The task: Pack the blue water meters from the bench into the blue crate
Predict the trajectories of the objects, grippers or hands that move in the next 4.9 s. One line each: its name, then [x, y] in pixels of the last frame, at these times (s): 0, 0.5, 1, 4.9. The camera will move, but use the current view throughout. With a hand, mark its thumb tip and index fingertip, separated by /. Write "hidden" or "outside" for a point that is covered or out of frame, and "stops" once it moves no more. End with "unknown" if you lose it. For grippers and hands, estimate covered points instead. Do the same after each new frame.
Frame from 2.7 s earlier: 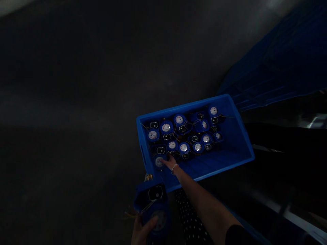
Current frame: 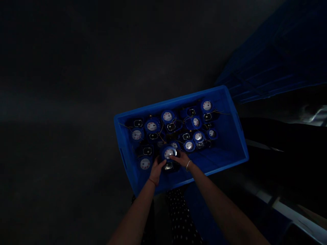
blue water meter: [169, 158] [166, 162] [166, 168] hidden
left hand: [166, 160]/[163, 156] [165, 171]/[159, 165] [165, 169]/[164, 168] unknown
right hand: [170, 157]/[171, 152] [167, 161]/[169, 149] [162, 169]/[157, 165] unknown

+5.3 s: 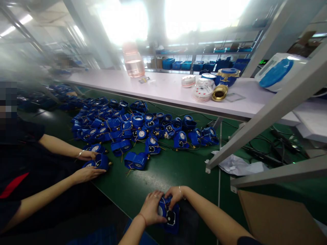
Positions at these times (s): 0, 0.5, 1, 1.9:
blue water meter: [168, 213] [166, 217] [165, 218] outside
blue water meter: [152, 144] [152, 144] [159, 156] [175, 185]
left hand: [164, 220]/[164, 194] [167, 223]/[163, 203] [163, 232]/[160, 215] outside
right hand: [171, 212]/[167, 204] [156, 160]/[155, 163] unknown

